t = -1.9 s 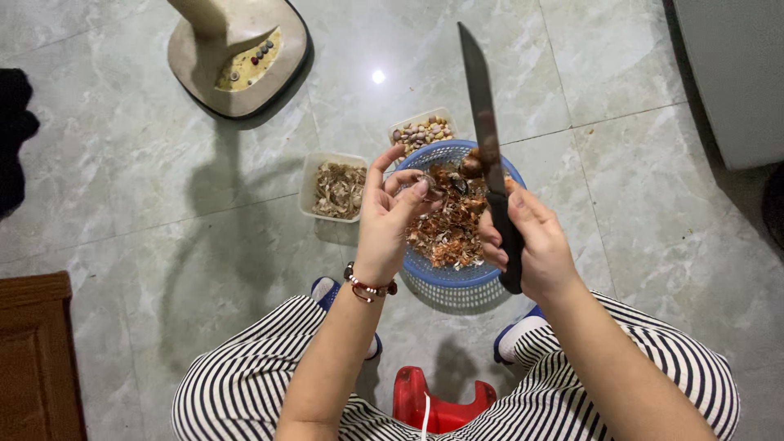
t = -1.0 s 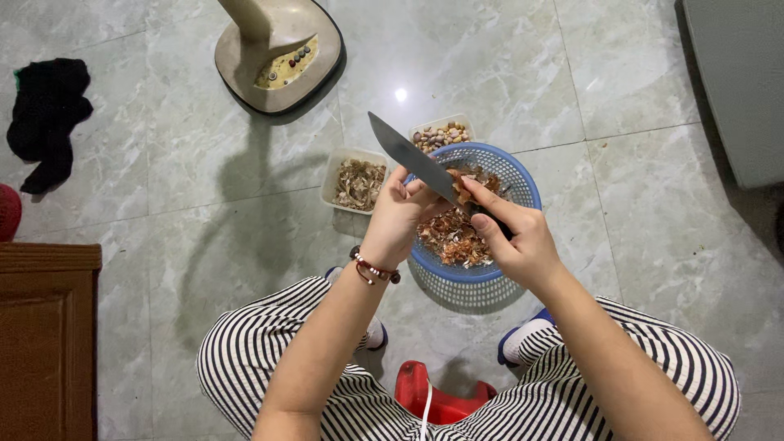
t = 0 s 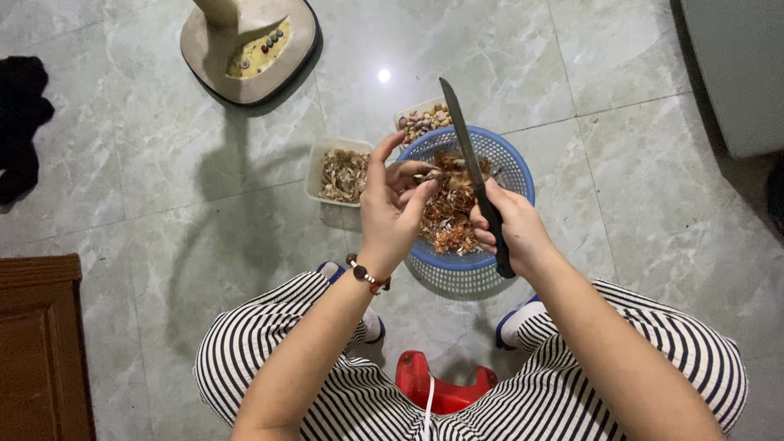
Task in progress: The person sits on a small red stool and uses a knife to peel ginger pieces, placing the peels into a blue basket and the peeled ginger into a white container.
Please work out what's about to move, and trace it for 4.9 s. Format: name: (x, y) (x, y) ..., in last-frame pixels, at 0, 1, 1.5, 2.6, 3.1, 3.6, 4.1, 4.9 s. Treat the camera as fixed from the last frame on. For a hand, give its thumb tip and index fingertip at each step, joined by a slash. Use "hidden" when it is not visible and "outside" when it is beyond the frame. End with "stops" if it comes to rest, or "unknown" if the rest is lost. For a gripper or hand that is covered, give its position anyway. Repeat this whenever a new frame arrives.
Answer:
black-handled kitchen knife: (475, 178) (438, 191) (440, 188) (475, 158) (461, 160) (448, 165) (463, 176) (418, 174)
small bulb-shaped ginger piece: (434, 176) (444, 182) (451, 185) (457, 185) (445, 167) (437, 171) (421, 168) (427, 167)
left hand: (430, 185)/(401, 135) (444, 196)/(399, 133) (444, 196)/(400, 125) (445, 195)/(378, 115) (432, 177)/(383, 120) (429, 178)/(394, 133) (416, 170)/(387, 138) (413, 189)/(392, 132)
right hand: (491, 179)/(482, 207) (475, 226)/(468, 185) (479, 229)/(469, 178) (515, 204)/(468, 194) (491, 189)/(461, 168) (474, 184)/(446, 170) (475, 176)/(460, 190) (446, 205)/(442, 165)

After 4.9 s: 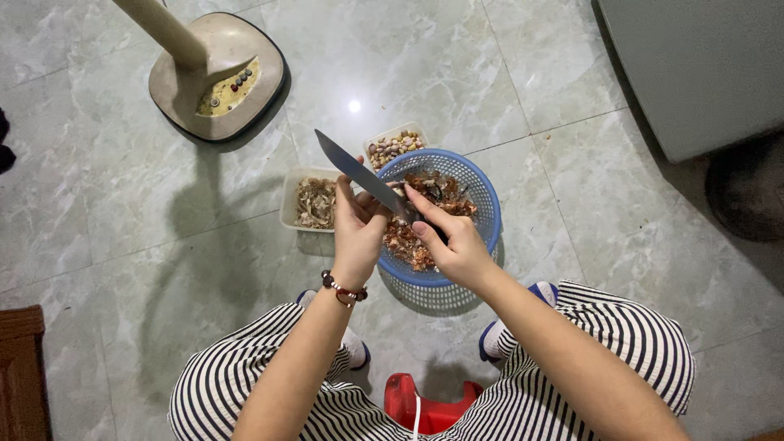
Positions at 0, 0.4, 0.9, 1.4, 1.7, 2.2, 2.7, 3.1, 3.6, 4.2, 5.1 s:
black-handled kitchen knife: (387, 197) (387, 194) (408, 188) (398, 196) (415, 185) (389, 189) (429, 183) (401, 192) (415, 185) (437, 178) (437, 183)
small bulb-shaped ginger piece: (396, 190) (395, 191) (397, 187) (396, 188) (398, 188) (393, 190) (386, 183) (393, 185) (400, 187) (395, 183) (413, 181)
left hand: (385, 212)/(360, 160) (385, 205)/(358, 164) (386, 194)/(368, 161) (386, 194)/(363, 160) (390, 192)/(367, 155) (386, 194)/(360, 158) (380, 187)/(347, 154) (386, 191)/(357, 165) (392, 190)/(365, 161) (381, 186)/(366, 162) (407, 193)/(384, 162)
right hand: (416, 225)/(410, 188) (414, 220)/(406, 193) (429, 203)/(406, 190) (423, 210)/(406, 191) (439, 199)/(414, 201) (416, 217)/(402, 193) (442, 193)/(423, 176) (421, 212)/(405, 187) (438, 202)/(411, 192) (456, 192)/(432, 181) (453, 202)/(445, 177)

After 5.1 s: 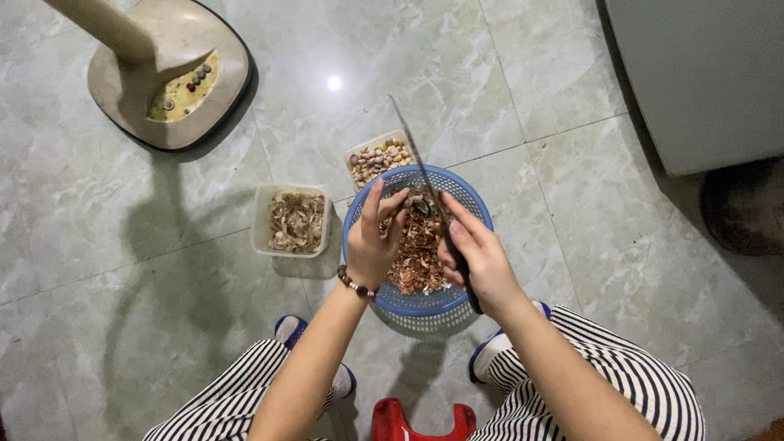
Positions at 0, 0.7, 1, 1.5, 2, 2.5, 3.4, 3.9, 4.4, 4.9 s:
black-handled kitchen knife: (435, 203) (401, 216) (401, 217) (393, 213) (408, 200) (433, 201) (449, 221) (413, 207) (387, 234) (399, 234)
small bulb-shaped ginger piece: (408, 202) (404, 202) (404, 204) (404, 207) (404, 210) (401, 208) (380, 169) hidden hidden hidden
small bulb-shaped ginger piece: hidden hidden hidden hidden hidden hidden hidden (396, 210) (404, 214) (411, 216)
left hand: (401, 213)/(376, 184) (397, 218)/(340, 169) (395, 222)/(336, 172) (390, 224)/(335, 180) (401, 220)/(346, 179) (393, 213)/(347, 179) (379, 170)/(350, 147) (383, 188)/(393, 174) (359, 215)/(391, 182) (397, 229)/(385, 185)
right hand: (454, 227)/(443, 195) (434, 253)/(426, 204) (433, 253)/(426, 209) (422, 248)/(416, 203) (443, 233)/(416, 205) (453, 217)/(430, 194) (460, 227)/(457, 206) (433, 238)/(435, 199) (417, 264)/(413, 212) (434, 268)/(427, 224)

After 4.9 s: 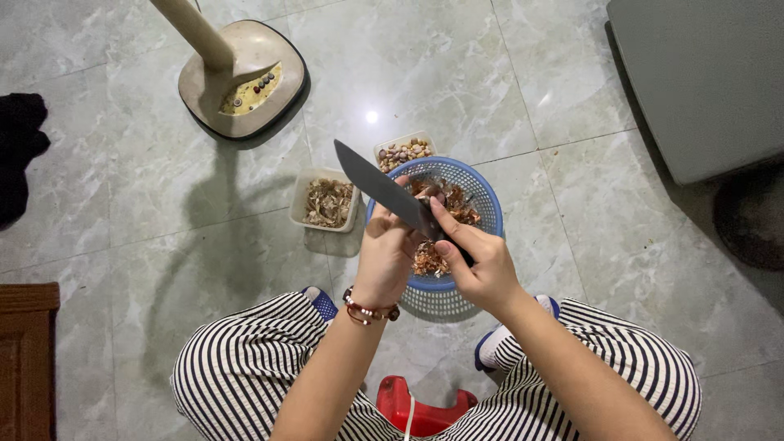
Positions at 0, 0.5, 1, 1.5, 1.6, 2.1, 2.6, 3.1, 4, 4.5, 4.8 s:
black-handled kitchen knife: (409, 209) (412, 213) (405, 214) (412, 202) (425, 211) (405, 210) (415, 204) (409, 206) (402, 219) stops
small bulb-shaped ginger piece: (423, 202) (424, 204) (424, 209) stops
left hand: (409, 210)/(403, 176) (415, 215)/(379, 165) (413, 224)/(372, 181) (411, 220)/(367, 177) (409, 216)/(368, 175) (407, 222)/(365, 176) (408, 224)/(352, 169) (410, 221)/(367, 179) (404, 222)/(373, 175) (406, 218)/(374, 173) (404, 222)/(362, 178)
right hand: (438, 242)/(434, 202) (444, 248)/(441, 201) (432, 248)/(431, 205) (438, 237)/(430, 205) (450, 232)/(429, 205) (434, 245)/(429, 203) (446, 235)/(426, 209) (434, 244)/(433, 203) (433, 252)/(426, 214) stops

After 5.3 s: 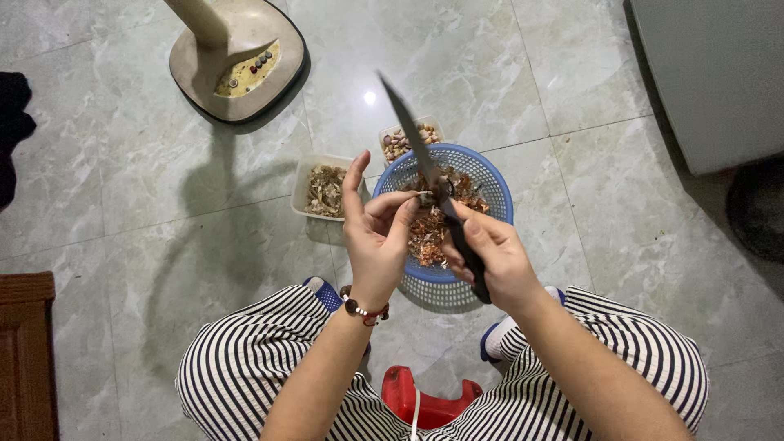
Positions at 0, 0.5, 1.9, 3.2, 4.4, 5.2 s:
black-handled kitchen knife: (436, 187) (413, 204) (410, 199) (476, 229) (504, 228) (536, 223)
small bulb-shaped ginger piece: (423, 196) (418, 199) (416, 201) (382, 185) hidden hidden
left hand: (411, 202)/(364, 157) (404, 208)/(352, 159) (413, 205)/(380, 161) (382, 182)/(365, 173) (386, 236)/(378, 225) (457, 285)/(445, 254)
right hand: (474, 220)/(439, 199) (446, 239)/(436, 196) (444, 240)/(432, 204) (473, 207)/(462, 196) (506, 216)/(511, 191) (551, 241)/(548, 218)

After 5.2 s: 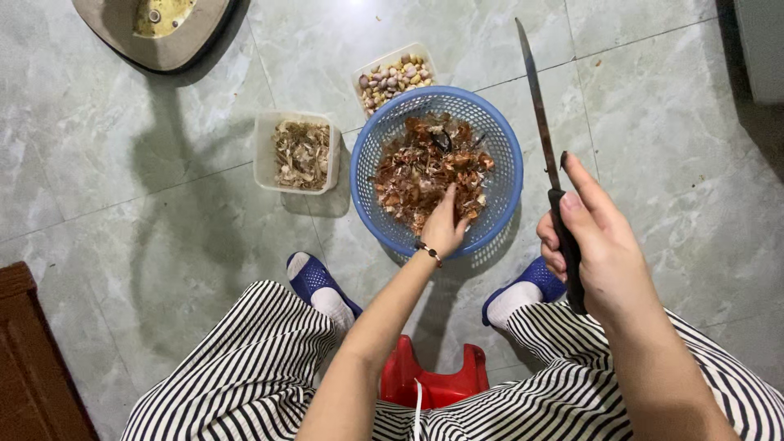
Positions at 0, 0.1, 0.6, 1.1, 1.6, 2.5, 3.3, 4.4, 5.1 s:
black-handled kitchen knife: (550, 169) (546, 169) (569, 173) (560, 176) (557, 172) (567, 175) (551, 179) (555, 182) (516, 196)
left hand: (461, 220)/(446, 185) (459, 214)/(445, 183) (449, 192)/(416, 166) (403, 171)/(391, 155) (392, 187)/(391, 184) (394, 190)/(393, 189) (424, 201)/(430, 184) (451, 203)/(452, 194) (438, 183)/(415, 157)
right hand: (568, 198)/(568, 159) (562, 198)/(560, 160) (583, 204)/(578, 162) (572, 208)/(572, 168) (570, 207)/(570, 168) (578, 208)/(572, 169) (562, 214)/(558, 176) (565, 220)/(562, 181) (518, 210)/(521, 173)

